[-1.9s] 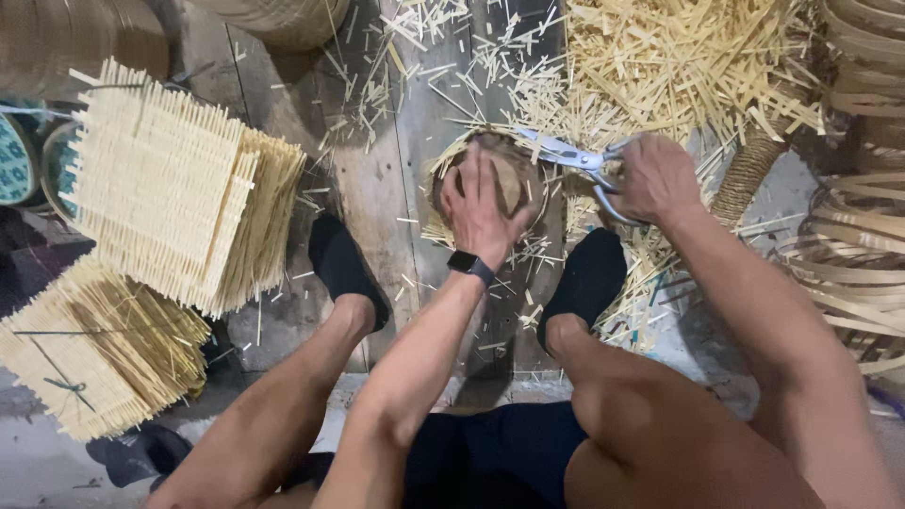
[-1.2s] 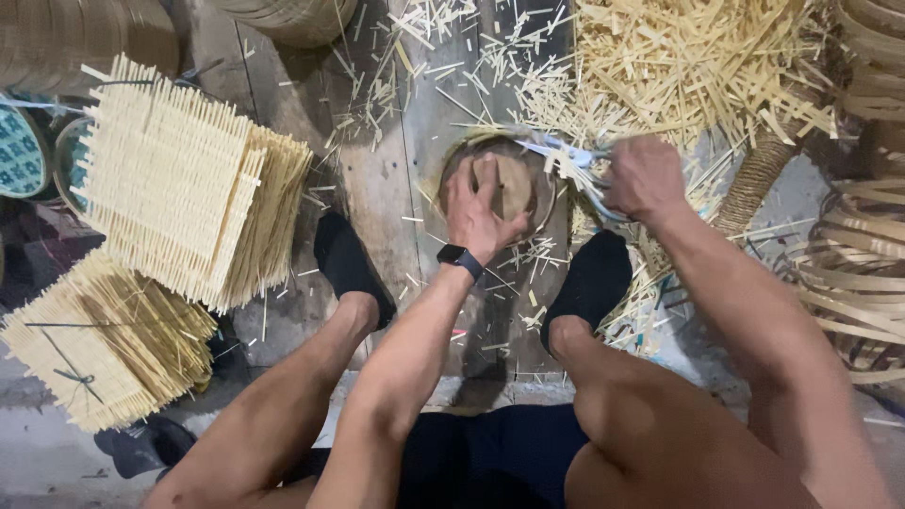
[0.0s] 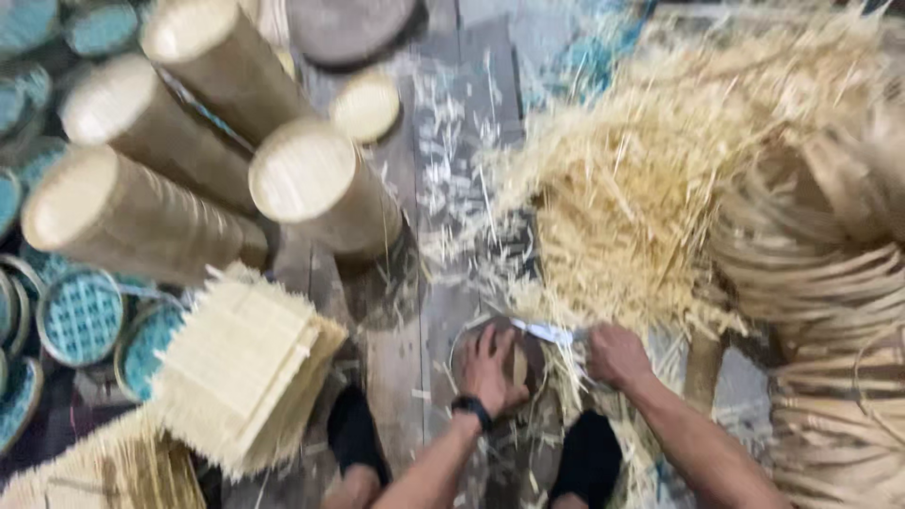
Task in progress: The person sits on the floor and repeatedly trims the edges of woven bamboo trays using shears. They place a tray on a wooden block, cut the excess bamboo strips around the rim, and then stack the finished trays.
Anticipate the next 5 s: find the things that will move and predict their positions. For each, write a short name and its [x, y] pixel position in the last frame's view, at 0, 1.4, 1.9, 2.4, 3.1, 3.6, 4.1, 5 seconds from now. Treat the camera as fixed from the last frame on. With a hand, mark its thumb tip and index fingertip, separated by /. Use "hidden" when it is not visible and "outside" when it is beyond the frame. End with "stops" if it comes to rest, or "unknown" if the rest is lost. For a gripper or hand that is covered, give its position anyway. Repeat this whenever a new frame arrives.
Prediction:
large metal shears: [563, 336] [636, 318] stops
round wooden mold block: [498, 365] [510, 382] [510, 372] [511, 355] [519, 368] [637, 358] [630, 361] [543, 350]
round woven bamboo tray: [498, 366] [511, 382] [510, 371] [511, 357] [500, 350] [476, 358] [338, 190] [298, 188]
left hand: [526, 393]/[506, 328] [505, 330]/[503, 327] [469, 363]/[463, 359] [488, 395]/[492, 398] [473, 354]/[477, 343] [518, 391]/[502, 374] [327, 228]/[341, 221] [469, 329]/[462, 321]
right hand: [584, 357]/[595, 338] [545, 367]/[552, 368] [553, 385]/[555, 383] [545, 390]/[550, 396] [511, 391]/[535, 345] [615, 375]/[654, 330] [606, 377]/[641, 328] [593, 335]/[564, 330]

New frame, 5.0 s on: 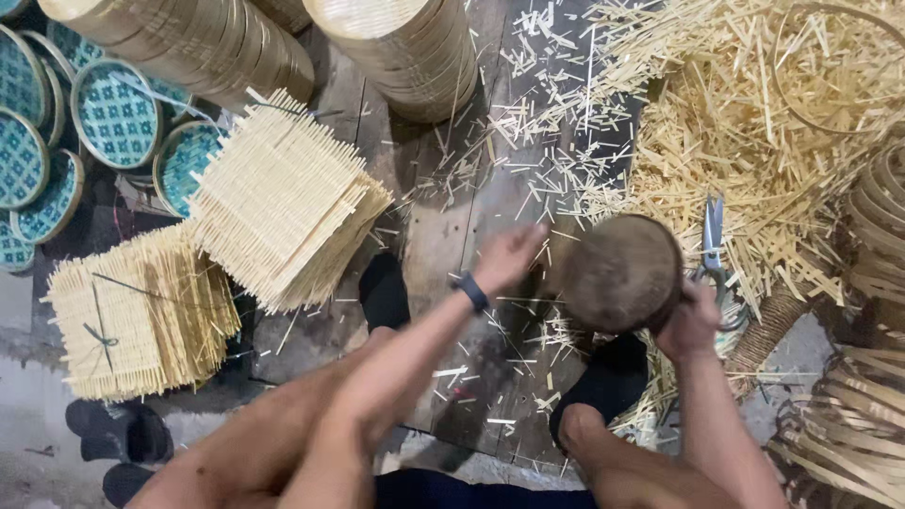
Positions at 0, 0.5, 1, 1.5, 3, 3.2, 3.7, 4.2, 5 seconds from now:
round wooden mold block: [622, 274] [555, 266] [555, 266] [555, 266] hidden hidden hidden hidden hidden
woven bamboo mat: [273, 195] [273, 195] [274, 181] [203, 127] [577, 283] stops
bamboo rim hoop: hidden hidden hidden hidden hidden hidden outside [692, 470] [616, 319]
left hand: [542, 230]/[532, 219] [333, 208]/[291, 166] [307, 209]/[285, 194] [166, 162]/[174, 152] [471, 248]/[444, 224] [451, 233]/[429, 212] [536, 244]/[527, 214] [644, 267]/[667, 350] [560, 224]/[564, 256]
right hand: [687, 273]/[650, 258] [612, 283]/[604, 290] [619, 291]/[610, 293] [628, 293]/[619, 294] [831, 327]/[873, 327] outside outside [670, 373]/[685, 358] [734, 273]/[699, 308]

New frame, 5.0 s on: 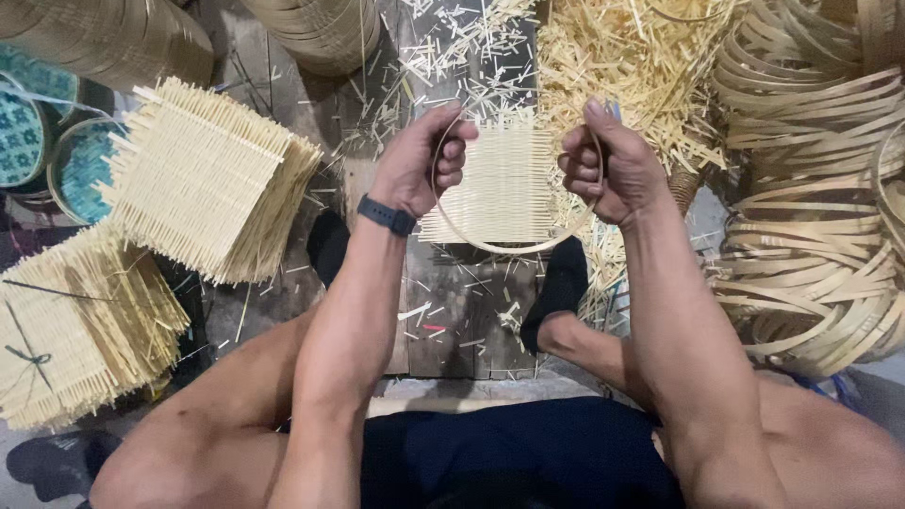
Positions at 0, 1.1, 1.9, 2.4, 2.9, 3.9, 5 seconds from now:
large metal shears: [617, 166] [617, 166] [617, 166] [617, 166] [617, 166] [617, 166] [549, 185]
woven bamboo mat: [491, 184] [491, 184] [491, 184] [488, 186] [490, 176] [480, 202] [493, 180]
bamboo rim hoop: [516, 184] [486, 194] [487, 199] [491, 194] [489, 185] [475, 204] [488, 191]
left hand: [450, 111]/[460, 140] [437, 197]/[431, 188] [437, 198]/[433, 192] [483, 148]/[482, 135] [485, 145]/[487, 146] [449, 237]/[467, 214] [509, 227]/[478, 168]
right hand: [593, 110]/[576, 151] [538, 190]/[543, 180] [536, 201]/[541, 191] [483, 248]/[476, 194] [484, 184]/[488, 148] [619, 223]/[625, 214] [557, 210]/[584, 202]

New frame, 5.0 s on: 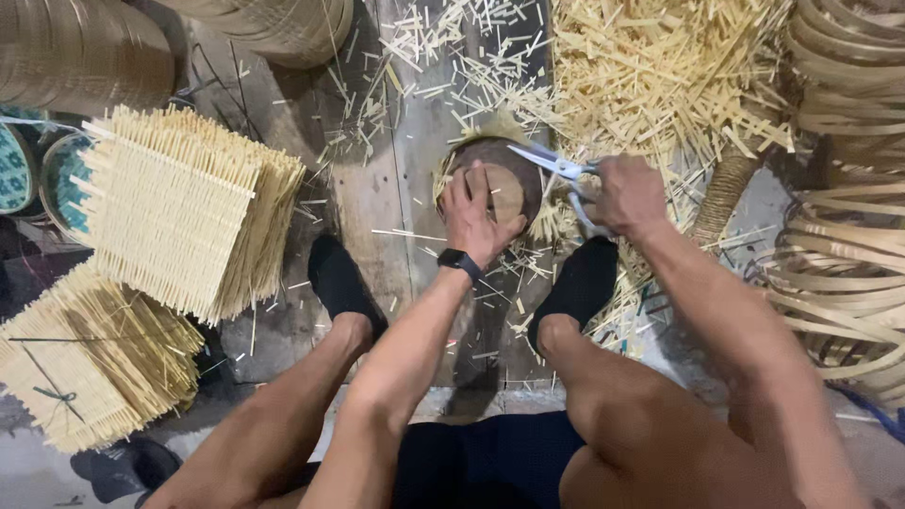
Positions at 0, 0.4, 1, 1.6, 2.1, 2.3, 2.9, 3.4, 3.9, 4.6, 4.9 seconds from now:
large metal shears: [568, 170] [581, 170] [558, 166] [572, 174] [562, 168] [577, 175] [564, 169] [575, 180] [614, 145] [676, 109] [676, 109]
round wooden mold block: [493, 187] [498, 194] [493, 196] [486, 202] [495, 200] [490, 197] [489, 196] [490, 199] [494, 196] [513, 219] [523, 193]
woven bamboo mat: [493, 184] [498, 195] [490, 198] [485, 203] [495, 200] [490, 197] [489, 196] [490, 199] [494, 196] [513, 220] [523, 193]
bamboo rim hoop: [493, 187] [498, 195] [493, 198] [486, 203] [495, 200] [490, 197] [489, 196] [490, 199] [494, 196] [513, 219] [523, 193]
left hand: [521, 226]/[479, 163] [502, 241]/[507, 167] [514, 237]/[486, 168] [511, 222]/[463, 167] [500, 244]/[502, 174] [511, 224]/[480, 158] [515, 231]/[491, 166] [497, 246]/[511, 178] [500, 215]/[500, 156] [502, 163]/[499, 159] [482, 168]/[475, 171]
right hand: [580, 199]/[614, 185] [599, 193]/[617, 185] [580, 194]/[613, 171] [575, 192]/[609, 173] [585, 191]/[614, 168] [579, 195]/[613, 177] [601, 186]/[616, 181] [592, 194]/[612, 185] [611, 176]/[630, 159] [560, 204]/[566, 203] [581, 201]/[581, 197]

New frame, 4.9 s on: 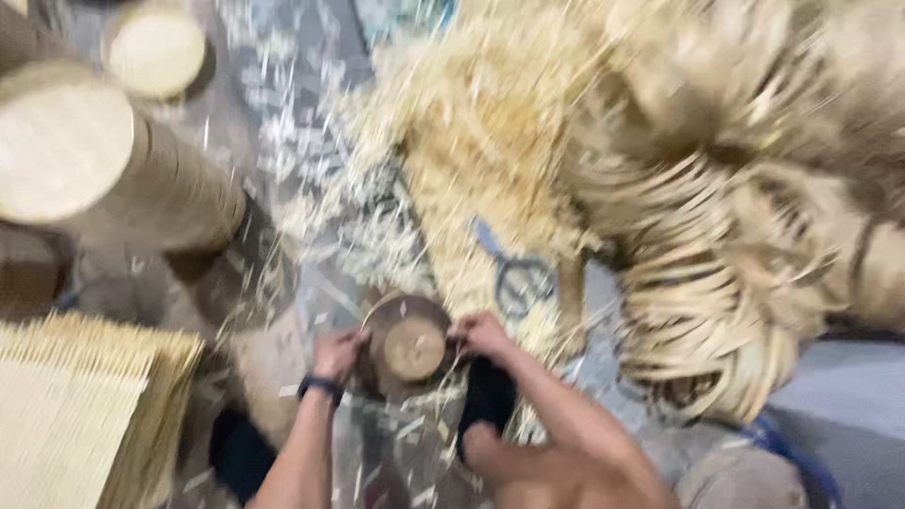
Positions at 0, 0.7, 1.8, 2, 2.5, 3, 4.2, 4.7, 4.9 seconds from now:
round wooden mold block: [410, 345] [416, 310] [515, 303] [512, 300] [515, 307] [517, 304] [393, 329] hidden hidden
woven bamboo mat: [410, 345] [417, 314] [363, 332] [366, 309] [46, 172] [40, 181] [59, 199] stops
bamboo rim hoop: [410, 345] [417, 314] [363, 332] [366, 309] [46, 172] [40, 181] [59, 199] stops
woven bamboo mat: [59, 431] [59, 431] [59, 431] [59, 431] [59, 431] [59, 431] outside [392, 326] [400, 327]
left hand: [368, 332]/[364, 337] [401, 339]/[408, 342] [397, 336]/[375, 315] [403, 361]/[403, 331] [120, 211]/[144, 202] [151, 225]/[129, 202] [76, 439]/[72, 434] [387, 361]/[362, 344] [359, 346]/[351, 341]
right hand: [459, 338]/[458, 335] [452, 329]/[455, 334] [491, 318]/[518, 272] [493, 321]/[518, 276] [498, 323]/[523, 279] [503, 320]/[528, 274] [446, 316]/[443, 326] [445, 318]/[452, 315] [455, 320]/[457, 312]

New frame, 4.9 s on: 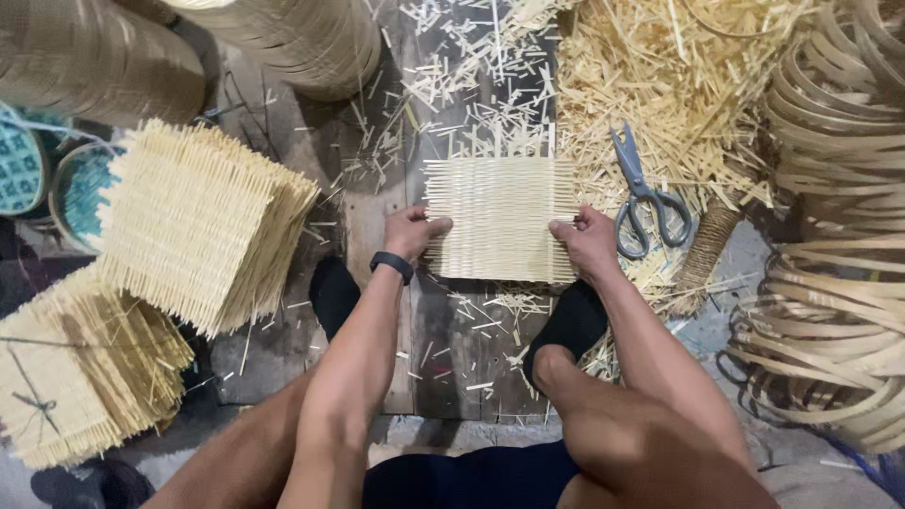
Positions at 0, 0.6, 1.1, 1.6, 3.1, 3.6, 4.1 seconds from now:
bamboo rim hoop: hidden hidden [620, 304] [439, 212] [490, 207] stops
left hand: [449, 220]/[442, 213] [416, 213]/[382, 194] [597, 114]/[614, 159] [415, 147]/[446, 168] [437, 202]/[432, 189] [439, 209]/[430, 200] [437, 210]/[431, 204]
right hand: [555, 226]/[560, 219] outside [639, 228]/[642, 207] [563, 134]/[553, 135] [547, 199]/[550, 190] [545, 206]/[552, 199] [544, 208]/[550, 200]

